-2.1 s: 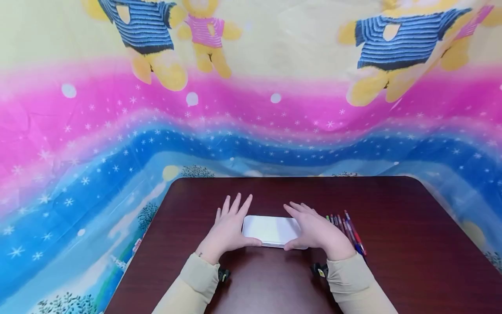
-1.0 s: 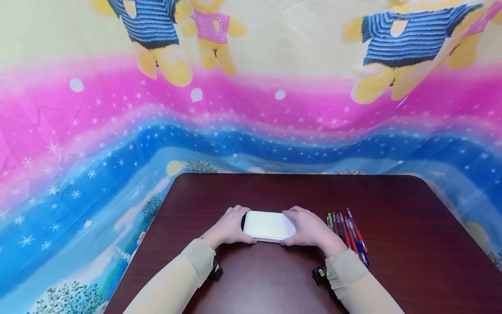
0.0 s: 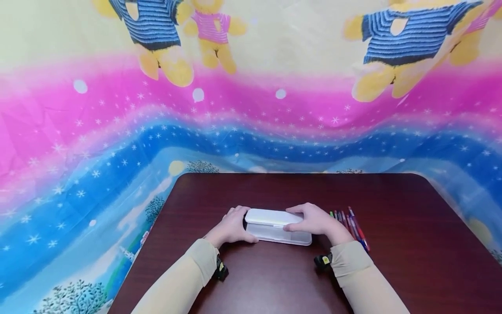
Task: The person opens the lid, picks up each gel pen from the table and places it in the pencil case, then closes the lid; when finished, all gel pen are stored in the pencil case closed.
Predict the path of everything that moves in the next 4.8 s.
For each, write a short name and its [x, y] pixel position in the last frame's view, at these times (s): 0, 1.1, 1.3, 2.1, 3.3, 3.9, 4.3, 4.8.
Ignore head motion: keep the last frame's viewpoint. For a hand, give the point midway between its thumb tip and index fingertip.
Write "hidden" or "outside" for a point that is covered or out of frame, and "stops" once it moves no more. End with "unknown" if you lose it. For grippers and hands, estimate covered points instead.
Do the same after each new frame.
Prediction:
white pencil case: [278, 226] [279, 215] stops
red gel pen: [358, 228] [358, 228] [358, 228] [358, 228] [357, 222] [292, 214] [276, 221] [275, 222]
right hand: [288, 220] [308, 191] [308, 192] [351, 209] [367, 232] [304, 221] [287, 224] [288, 223]

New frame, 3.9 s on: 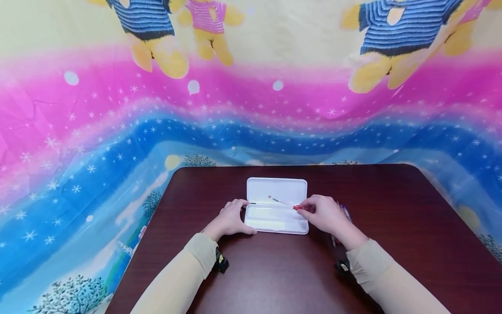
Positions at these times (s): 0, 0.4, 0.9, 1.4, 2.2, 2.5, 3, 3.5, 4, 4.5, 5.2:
red gel pen: [289, 205] [274, 213] stops
blue gel pen: [354, 227] [354, 227] [354, 227] [355, 228] [357, 228] [359, 228] [349, 212] [297, 205] [275, 213] stops
right hand: [302, 212] [285, 215] [286, 214] [334, 209] [361, 226] [363, 228] [351, 215] [304, 211] [280, 216] [278, 216] [331, 210]

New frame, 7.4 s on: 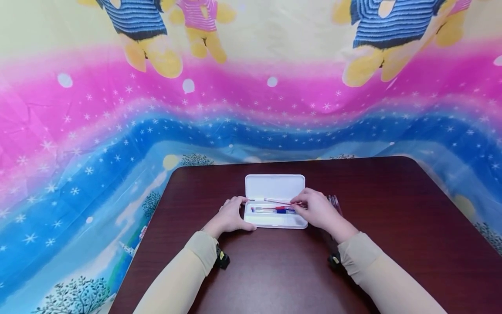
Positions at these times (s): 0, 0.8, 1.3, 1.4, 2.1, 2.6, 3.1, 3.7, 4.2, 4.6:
red gel pen: [285, 203] [274, 208] stops
red gel pen: [342, 216] [342, 216] [342, 216] [342, 216] [343, 217] [346, 215] [334, 196] [283, 201] [274, 206] [274, 209]
right hand: [295, 206] [282, 210] [313, 205] [326, 206] [350, 220] [354, 221] [342, 205] [294, 205] [281, 209] [284, 207]

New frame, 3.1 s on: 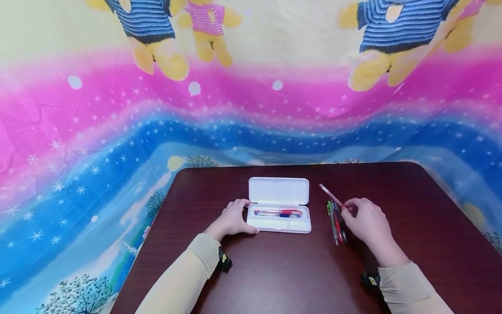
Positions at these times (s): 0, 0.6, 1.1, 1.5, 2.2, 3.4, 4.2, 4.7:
red gel pen: [338, 201] [286, 204] [277, 210] stops
black gel pen: [341, 223] [341, 223] [341, 223] [341, 223] [341, 223] [346, 219] [300, 204] [278, 206]
right hand: [346, 211] [297, 209] [285, 213] [287, 211] [343, 215] [354, 227] [315, 210] [290, 210]

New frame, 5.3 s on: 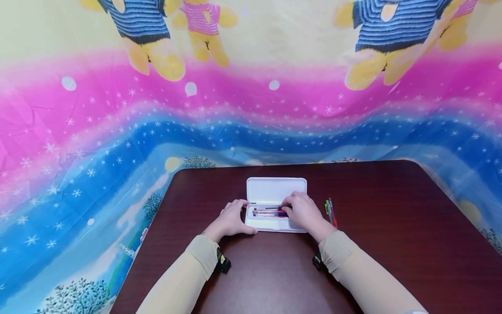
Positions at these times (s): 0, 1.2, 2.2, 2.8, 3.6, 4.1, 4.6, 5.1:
red gel pen: [333, 216] [333, 216] [341, 211] [293, 203] [276, 208] stops
right hand: [285, 209] [345, 223] [348, 219] [304, 208] [284, 212] [289, 208] [326, 201] [330, 212]

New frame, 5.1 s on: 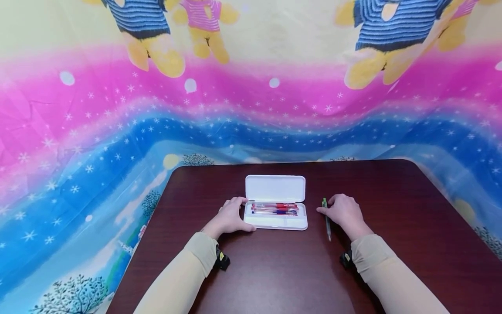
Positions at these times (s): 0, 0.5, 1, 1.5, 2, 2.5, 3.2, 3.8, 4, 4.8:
white pencil case: [275, 203] [275, 203] [275, 203] [275, 203] [275, 203] [275, 203] [276, 204] [275, 206] [275, 207] [274, 215]
green gel pen: [327, 219] [331, 215] [306, 204] [278, 209] [272, 211] [273, 212] [275, 213] [275, 213] [275, 213] hidden
right hand: [327, 210] [326, 209] [301, 202] [274, 211] [268, 213] [268, 212] [302, 172] [297, 182] [294, 187] [283, 215]

